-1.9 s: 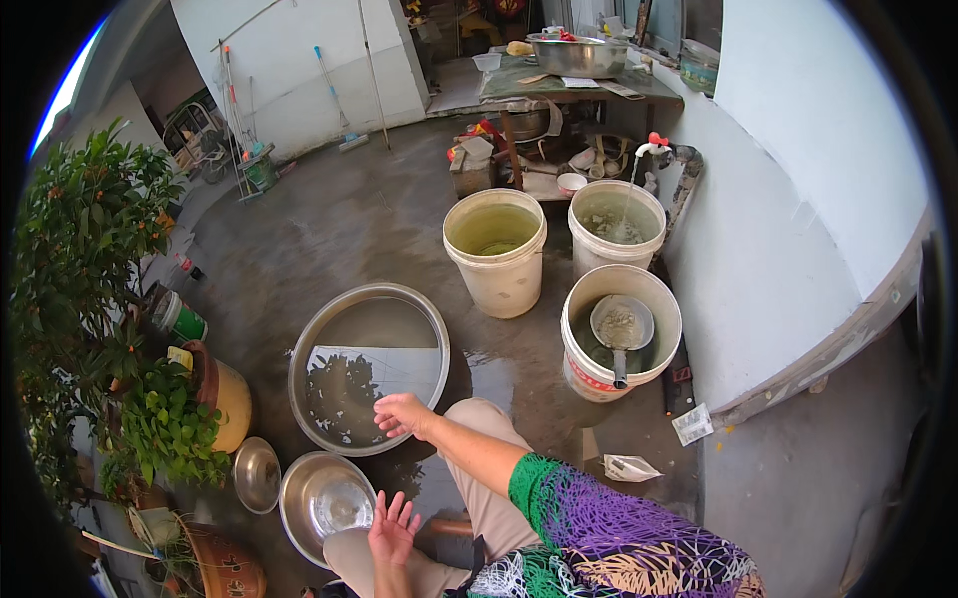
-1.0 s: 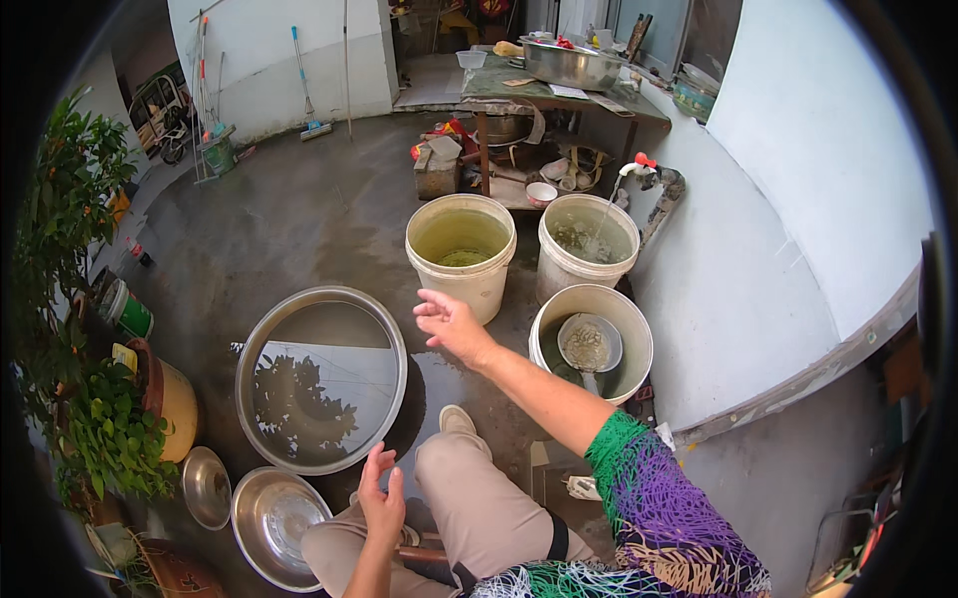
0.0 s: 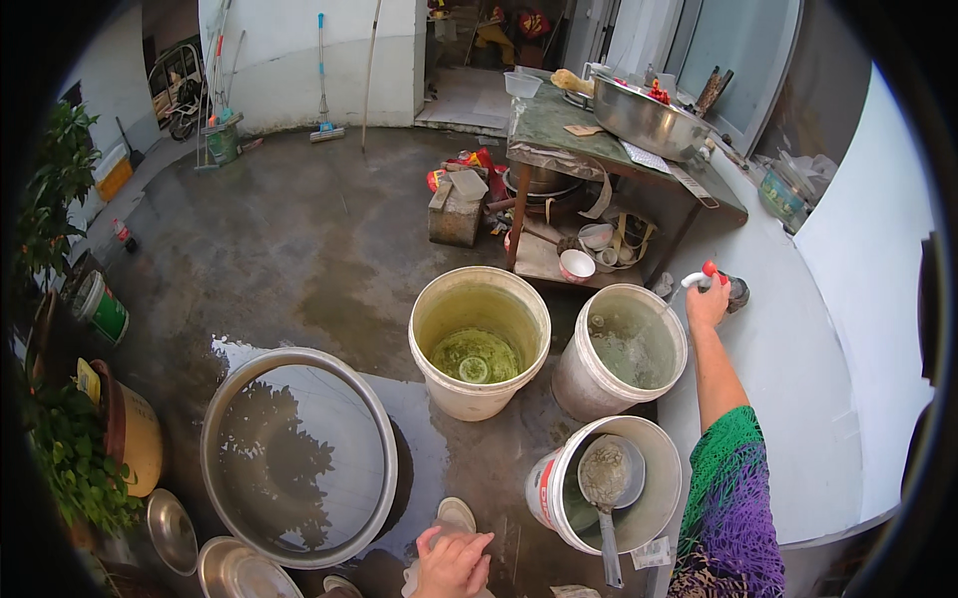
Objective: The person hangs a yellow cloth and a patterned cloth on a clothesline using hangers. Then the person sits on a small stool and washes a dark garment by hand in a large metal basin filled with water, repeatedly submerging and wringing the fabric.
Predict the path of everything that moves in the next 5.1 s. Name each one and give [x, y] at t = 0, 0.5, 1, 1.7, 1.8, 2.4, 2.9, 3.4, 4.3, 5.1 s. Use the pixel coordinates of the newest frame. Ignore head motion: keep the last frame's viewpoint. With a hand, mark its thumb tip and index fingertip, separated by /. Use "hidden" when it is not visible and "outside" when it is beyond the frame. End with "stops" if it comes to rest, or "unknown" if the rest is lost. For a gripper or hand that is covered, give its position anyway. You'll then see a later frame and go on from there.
dark navy garment: hidden hidden hidden outside outside outside outside outside hidden [123, 535]
left hand: [484, 560]/[490, 536] [488, 555]/[493, 537] [490, 555]/[493, 536] [495, 563]/[491, 554] [490, 565]/[485, 558] outside outside outside unknown
right hand: [693, 284]/[715, 270] [689, 270]/[702, 256] [684, 269]/[709, 246] [645, 291]/[647, 268] [624, 300]/[623, 274] [541, 425]/[532, 398] [653, 412]/[654, 366] [662, 469]/[677, 408] [575, 435]/[567, 403] [573, 590]/[565, 561]

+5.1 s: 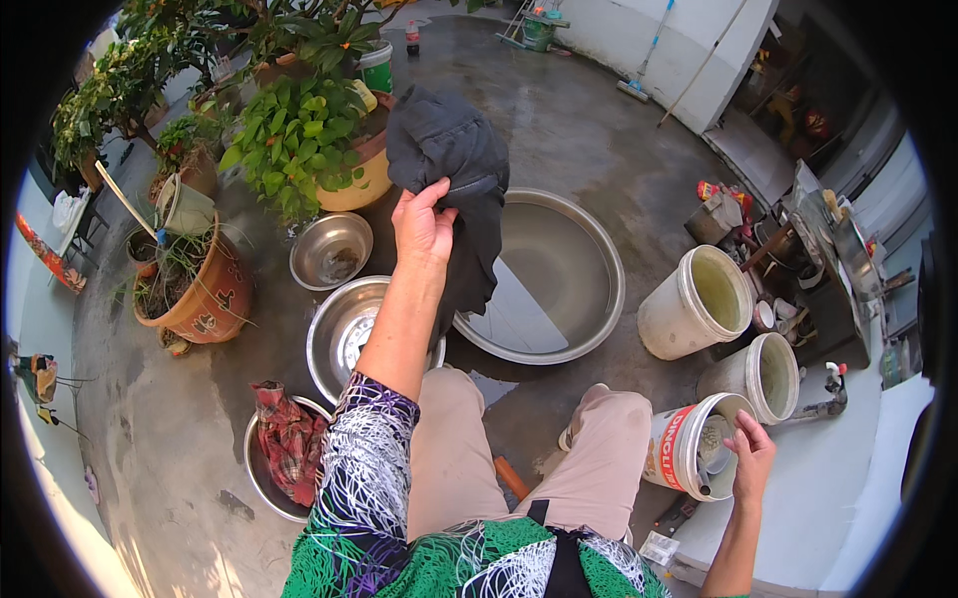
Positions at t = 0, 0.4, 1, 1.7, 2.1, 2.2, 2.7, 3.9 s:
dark navy garment: [454, 179] [506, 268] [515, 297] [512, 300] [512, 289] [512, 292] [526, 302] [522, 281]
left hand: [430, 181]/[415, 164] [523, 257]/[520, 252] [521, 317]/[515, 311] [484, 262]/[474, 266] [506, 269]/[525, 276] [506, 279]/[520, 283] [523, 280]/[500, 271] [515, 276]/[487, 280]
right hand: [734, 426]/[737, 406] [618, 344]/[616, 328] [535, 305]/[546, 286] [558, 283]/[559, 293] [503, 300]/[513, 294] [504, 299]/[515, 295] [554, 282]/[569, 279] [537, 282]/[564, 279]

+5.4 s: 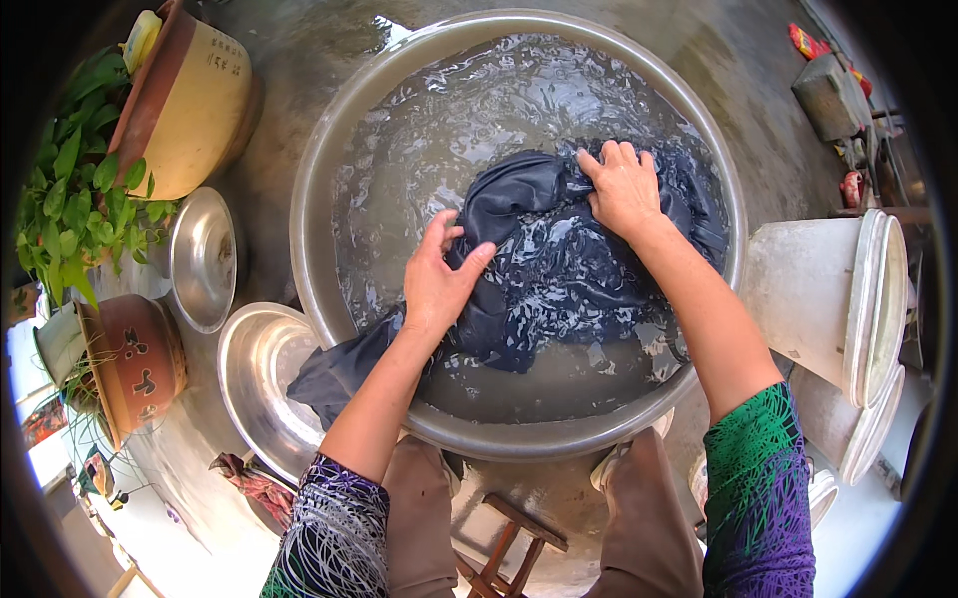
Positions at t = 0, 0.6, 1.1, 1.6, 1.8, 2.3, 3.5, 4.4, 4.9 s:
dark navy garment: [554, 262] [564, 259] [553, 270] [570, 274] [573, 282] [558, 260] [527, 284] [490, 292] [484, 299]
left hand: [488, 247]/[443, 206] [456, 189]/[486, 183] [521, 258]/[507, 205] [564, 270]/[544, 236] [553, 269]/[529, 240] [566, 255]/[563, 235] [381, 175]/[380, 153] [256, 263]/[260, 240] [305, 361]/[322, 363]
right hand: [593, 189]/[578, 155] [495, 245]/[507, 224] [574, 204]/[580, 184] [596, 265]/[601, 233] [601, 278]/[615, 253] [602, 274]/[606, 261] [582, 236]/[592, 237] [629, 244]/[631, 227] [505, 351]/[512, 255]

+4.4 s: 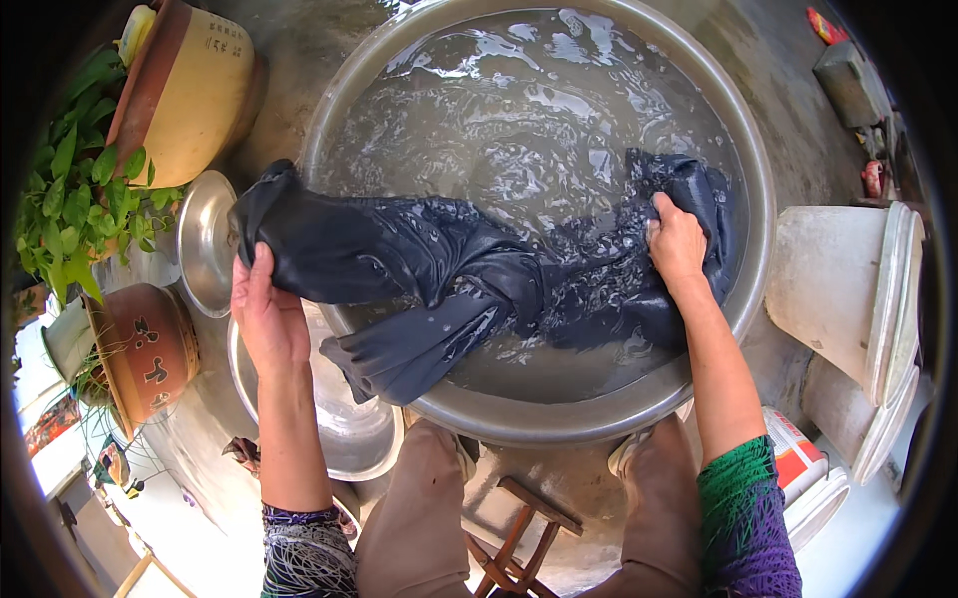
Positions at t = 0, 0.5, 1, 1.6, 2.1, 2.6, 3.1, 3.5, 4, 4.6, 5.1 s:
dark navy garment: [509, 269] [502, 276] [505, 287] [554, 225] [579, 215] [573, 217] [562, 209] [566, 210] [569, 215] [590, 206] [588, 228]
left hand: [258, 244]/[263, 221] [316, 343]/[334, 344] [260, 310]/[271, 290] [456, 217]/[411, 206] [547, 200]/[572, 210] [535, 258]/[554, 254] [463, 218]/[526, 209] [473, 206]/[545, 212] [525, 237]/[533, 253] [464, 218]/[526, 217] [510, 230]/[542, 230]
right hand: [653, 220]/[655, 203] [524, 331]/[532, 229] [562, 324]/[534, 258] [575, 289]/[592, 207] [542, 281]/[570, 268] [553, 241]/[573, 256] [534, 275]/[524, 217] [558, 295]/[534, 263] [516, 268]/[535, 274] [562, 258]/[532, 216] [509, 309]/[535, 300]

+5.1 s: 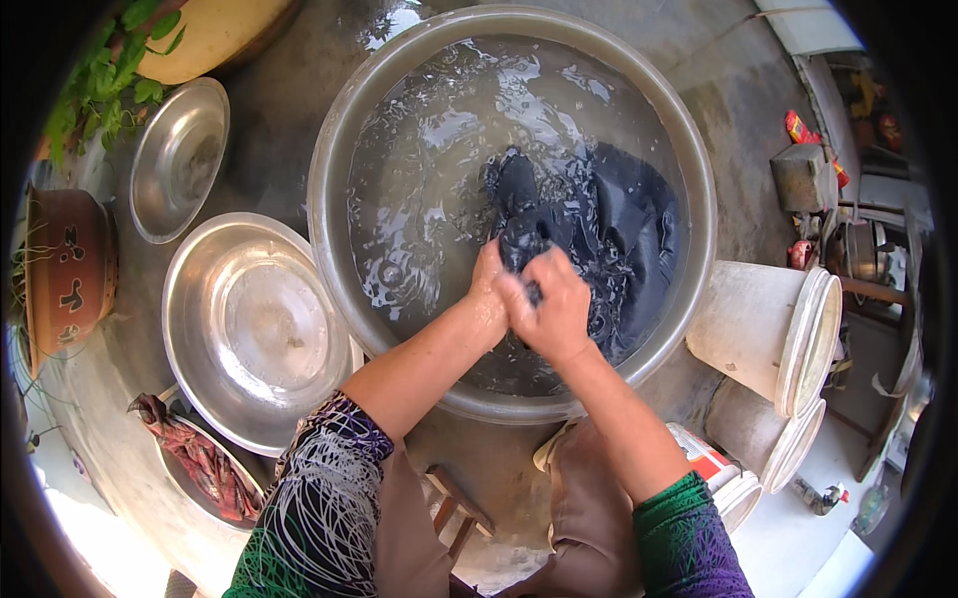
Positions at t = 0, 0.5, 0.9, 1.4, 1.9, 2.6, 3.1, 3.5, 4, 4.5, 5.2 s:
dark navy garment: [581, 232] [555, 206] [556, 218] [562, 223] [555, 221] [561, 235] [555, 226] [549, 234] [552, 229] [553, 216] [551, 233]
left hand: [508, 220]/[535, 227] [487, 190]/[451, 164] [459, 198]/[451, 204] [495, 218]/[504, 221] [428, 198]/[444, 215] [474, 198]/[486, 209] [424, 193]/[427, 191] [449, 175]/[497, 186] [446, 196]/[447, 188] [427, 175]/[453, 171] [459, 197]/[486, 203]
right hand: [505, 284]/[526, 282] [514, 255]/[521, 197] [506, 256]/[496, 218] [520, 227]/[534, 231] [488, 263]/[476, 207] [485, 224]/[505, 241] [500, 265]/[474, 213] [447, 284]/[473, 271] [533, 186]/[544, 178] [508, 213]/[517, 192] [466, 280]/[471, 242]

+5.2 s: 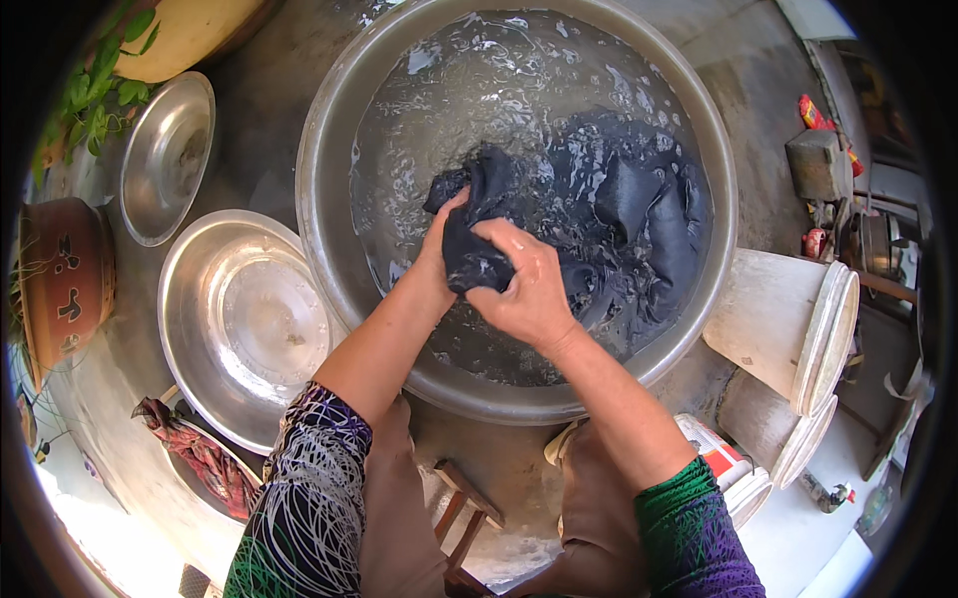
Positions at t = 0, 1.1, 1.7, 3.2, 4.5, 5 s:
dark navy garment: [569, 221] [535, 210] [551, 218] [541, 196] [533, 184] [544, 186]
left hand: [467, 181]/[496, 187] [436, 175]/[478, 181] [472, 182]/[494, 199] [537, 154]/[563, 166] [528, 173]/[512, 176] [541, 233]/[539, 229]
right hand: [476, 273]/[481, 233] [524, 250]/[526, 201] [476, 247]/[497, 249] [506, 311]/[536, 195] [577, 237]/[576, 230] [568, 197]/[578, 201]

